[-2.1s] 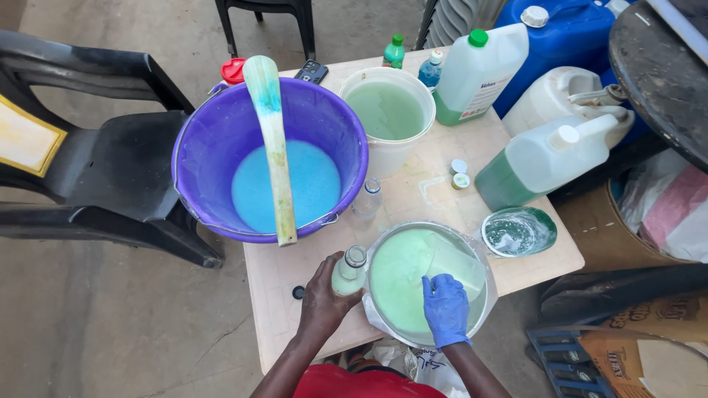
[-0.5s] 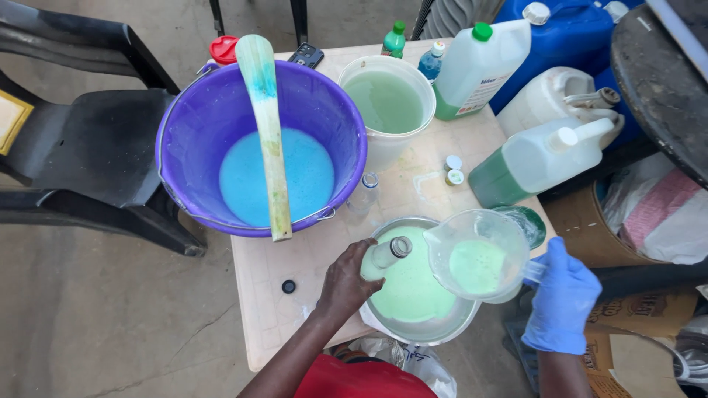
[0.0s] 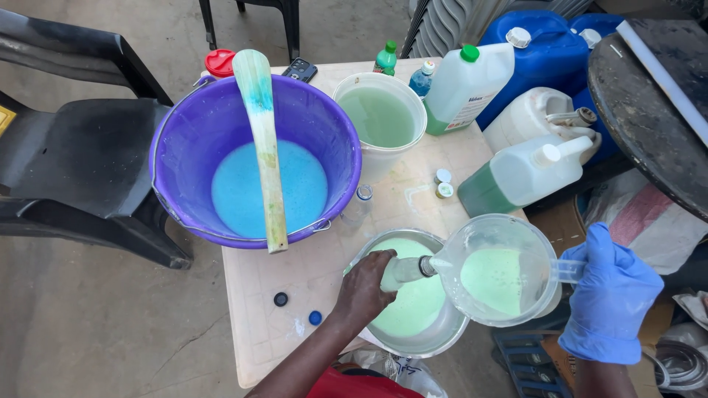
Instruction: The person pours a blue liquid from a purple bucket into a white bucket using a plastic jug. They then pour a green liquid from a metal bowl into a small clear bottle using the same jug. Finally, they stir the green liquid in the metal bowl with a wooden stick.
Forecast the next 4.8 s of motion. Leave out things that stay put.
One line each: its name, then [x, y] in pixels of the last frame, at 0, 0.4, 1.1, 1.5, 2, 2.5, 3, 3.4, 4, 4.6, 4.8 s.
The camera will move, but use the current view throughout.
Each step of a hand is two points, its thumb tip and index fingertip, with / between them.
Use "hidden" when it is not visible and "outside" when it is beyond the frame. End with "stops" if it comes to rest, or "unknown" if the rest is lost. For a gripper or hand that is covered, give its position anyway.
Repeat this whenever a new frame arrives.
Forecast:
small glass bottle: [403, 271] [409, 271] [415, 271] [418, 270] [420, 270] [421, 269] [421, 270] [420, 271] [395, 250] [397, 239] [394, 241]
clear plastic measuring jug: [498, 270] [504, 268] [504, 264] [505, 262] [506, 262] [506, 260] [503, 261] [506, 265] [453, 275] [439, 287] [437, 283]
left hand: [393, 296]/[393, 254] [398, 297]/[401, 254] [401, 297]/[406, 254] [403, 295]/[408, 253] [407, 296]/[410, 253] [409, 294]/[413, 253] [411, 296]/[413, 256] [409, 297]/[412, 257] [408, 275]/[393, 239] [411, 265]/[395, 229] [410, 266]/[394, 232]
right hand: [594, 226]/[567, 255] [592, 213]/[571, 241] [581, 202]/[571, 242] [579, 199]/[573, 243] [576, 197]/[595, 257] [566, 195]/[588, 253] [555, 198]/[579, 252] [560, 206]/[569, 263] [473, 279]/[468, 297] [405, 309]/[411, 322] [400, 300]/[408, 312]

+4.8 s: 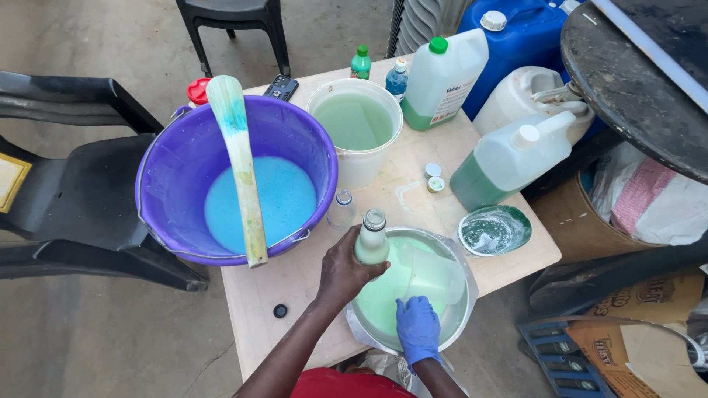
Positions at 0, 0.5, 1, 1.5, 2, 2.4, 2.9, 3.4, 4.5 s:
small glass bottle: [371, 241] [365, 242] [357, 240] [366, 246] [401, 270] [407, 273] [408, 269] stops
clear plastic measuring jug: [434, 279] [402, 283] [384, 295] [441, 273] [513, 260] [508, 259] [498, 256] [495, 250] [507, 250]
left hand: [388, 264]/[370, 232] [382, 265]/[363, 232] [376, 264]/[356, 231] [380, 271]/[363, 233] [399, 296]/[396, 252] stops
right hand: [398, 299]/[408, 311] [372, 318]/[383, 326] [404, 296]/[403, 312] [477, 269]/[472, 284] [600, 220]/[592, 239] [594, 199]/[581, 228] [572, 187]/[570, 233] [568, 179]/[570, 227] [579, 175]/[578, 219]

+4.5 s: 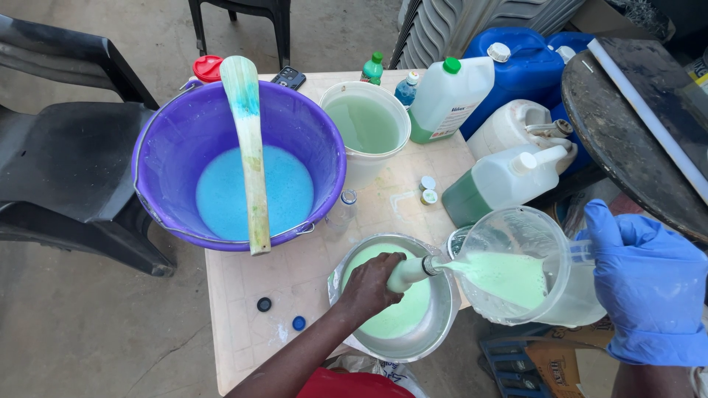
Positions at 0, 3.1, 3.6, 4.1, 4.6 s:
small glass bottle: [408, 273] [415, 198] stops
clear plastic measuring jug: [515, 265] [437, 284] [426, 278] [431, 288] [433, 292]
left hand: [399, 300]/[404, 260] [384, 257]/[362, 231] [344, 278]/[338, 274] [352, 284]/[350, 282] [359, 285]/[357, 288]
right hand: [592, 205]/[585, 244] [465, 310]/[466, 304] [427, 295]/[425, 309] [405, 282]/[414, 299] [399, 274]/[403, 292]

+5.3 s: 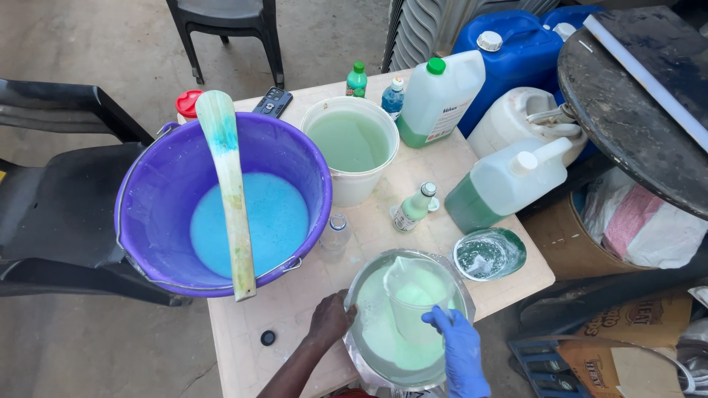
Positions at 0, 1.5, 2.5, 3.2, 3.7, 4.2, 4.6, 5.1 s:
clear plastic measuring jug: [418, 294] [412, 296] [446, 290] [438, 313] [413, 302] [401, 178] [345, 127] [349, 139]
clear plastic bottle with blue neck ring: [335, 235] [335, 235] [355, 238] [67, 306] [5, 265] [75, 228] [111, 190] [127, 175]
wooden stirring paddle: [231, 193] [231, 193] [231, 193] [231, 193] [231, 193] [231, 193] [231, 193] [221, 161]
left hand: [355, 306]/[351, 295] [356, 265]/[313, 236] [363, 254]/[343, 224] [89, 345]/[57, 271] [10, 294]/[2, 243] [85, 249]/[64, 205] [130, 207]/[102, 170] [139, 192]/[122, 155]
right hand: [432, 308]/[427, 315] [424, 315]/[437, 332] [418, 324]/[433, 326] [435, 348]/[431, 354] [376, 334]/[374, 331] [343, 221]/[341, 214] [296, 134]/[300, 150] [224, 224]/[234, 192]

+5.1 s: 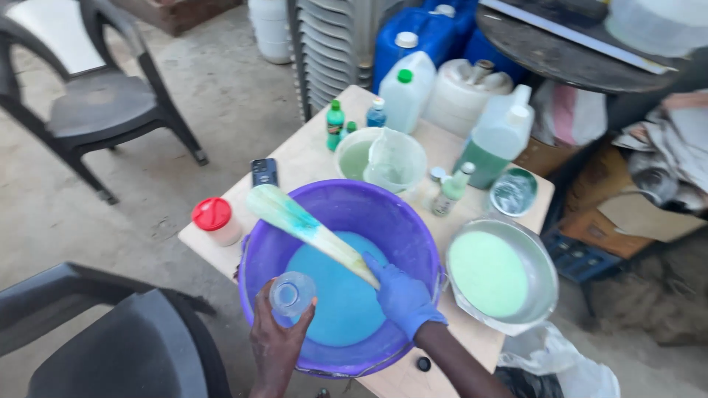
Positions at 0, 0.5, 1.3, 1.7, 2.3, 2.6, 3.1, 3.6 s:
wooden stirring paddle: [323, 240] [594, 281] [541, 347] [526, 328] [520, 304] [522, 300] [501, 295] [519, 310]
right hand: [382, 285]/[365, 256] [620, 358]/[635, 328] [559, 390]/[556, 364] [551, 378]/[551, 351] [537, 350]/[539, 330] [539, 343]/[540, 325] [524, 342]/[523, 323] [533, 365]/[539, 338]

